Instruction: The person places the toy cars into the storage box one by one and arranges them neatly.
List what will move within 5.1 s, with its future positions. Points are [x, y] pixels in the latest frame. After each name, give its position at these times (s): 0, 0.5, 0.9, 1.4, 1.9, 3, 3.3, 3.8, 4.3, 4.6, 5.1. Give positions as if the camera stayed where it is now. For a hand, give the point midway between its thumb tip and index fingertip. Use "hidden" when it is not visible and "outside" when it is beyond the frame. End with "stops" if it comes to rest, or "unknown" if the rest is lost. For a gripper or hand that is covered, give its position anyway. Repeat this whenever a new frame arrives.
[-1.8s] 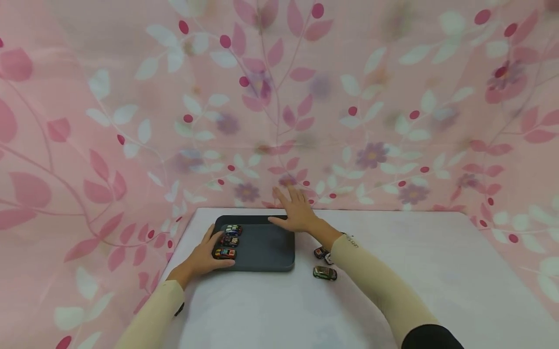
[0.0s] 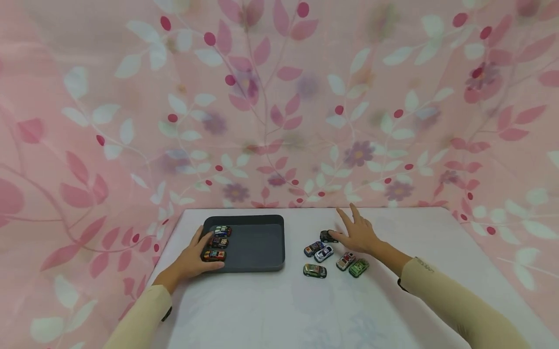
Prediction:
dark green toy tank: [328, 237] [328, 237] [328, 237] [330, 232] [333, 233] [326, 221] [314, 216] [284, 221] [260, 238] [250, 244] [244, 253]
right hand: [334, 221] [335, 231] [323, 232] [324, 236] [329, 239] [319, 224] [306, 220] [277, 225] [253, 241] [243, 248] [239, 257]

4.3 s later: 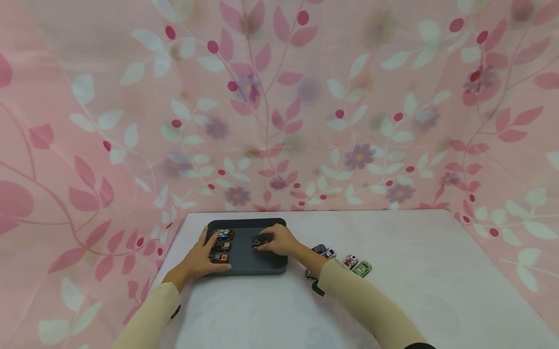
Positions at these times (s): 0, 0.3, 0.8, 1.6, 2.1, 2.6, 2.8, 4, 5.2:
dark green toy tank: [263, 240] [252, 247] [247, 256] stops
right hand: [256, 243] [246, 251] [242, 259] [241, 259] [241, 259] [240, 259] [240, 252] [324, 219] [336, 237]

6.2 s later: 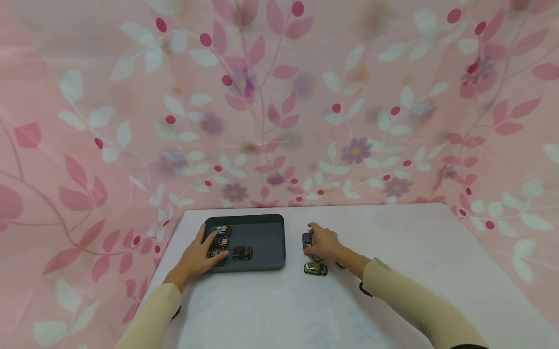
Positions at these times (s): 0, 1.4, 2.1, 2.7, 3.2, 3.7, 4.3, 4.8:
dark blue and orange toy car: [307, 240] [306, 235] [303, 219] [282, 223] [262, 228] [248, 236] stops
right hand: [304, 239] [304, 239] [299, 222] [277, 225] [257, 230] [245, 236] stops

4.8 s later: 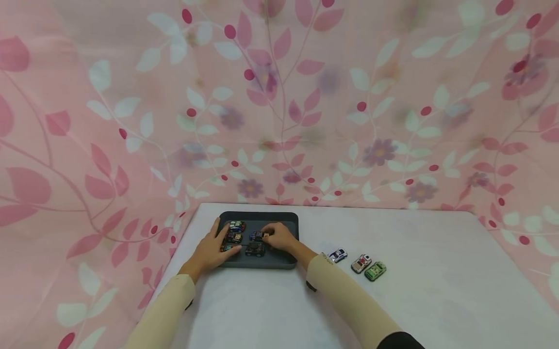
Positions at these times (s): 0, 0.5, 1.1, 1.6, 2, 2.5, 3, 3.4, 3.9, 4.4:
white and blue toy car: [338, 255] [338, 255] [338, 255] [338, 255] [338, 255] [338, 255] [338, 255] [338, 255] [334, 257] [332, 242]
right hand: [260, 236] [258, 236] [257, 226] [274, 216] [324, 211] [348, 220] [339, 237] [334, 248] [333, 260] [331, 246]

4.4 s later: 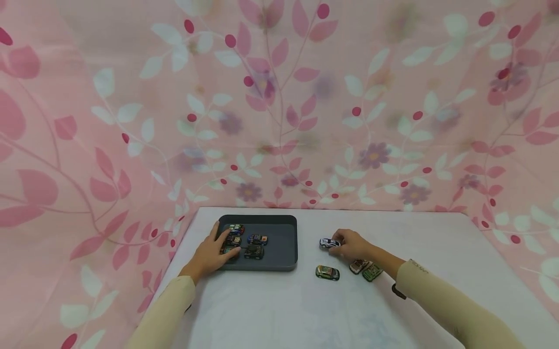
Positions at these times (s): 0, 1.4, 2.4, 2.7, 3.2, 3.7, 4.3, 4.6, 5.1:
white and blue toy car: [329, 243] [263, 223] [262, 228] stops
right hand: [329, 248] [262, 226] [262, 230] [264, 229] [269, 225] [308, 228] [345, 229] [361, 228] [360, 240]

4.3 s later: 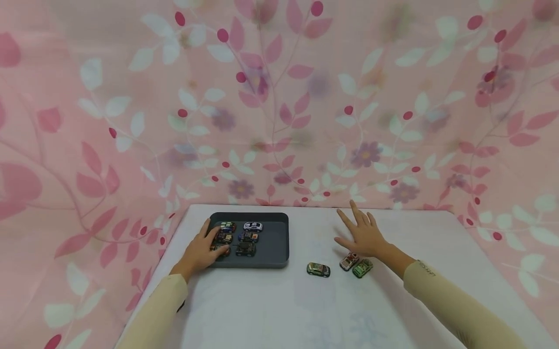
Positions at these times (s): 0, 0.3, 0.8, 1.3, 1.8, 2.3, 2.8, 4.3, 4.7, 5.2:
cream and red toy car: [349, 261] [349, 261] [349, 261] [349, 261] [350, 261] [343, 247] [328, 234] [272, 244] [271, 249] [269, 250]
right hand: [337, 226] [352, 226] [351, 237] [345, 259] [347, 264] [341, 251] [325, 238] [269, 248] [268, 253] [268, 253]

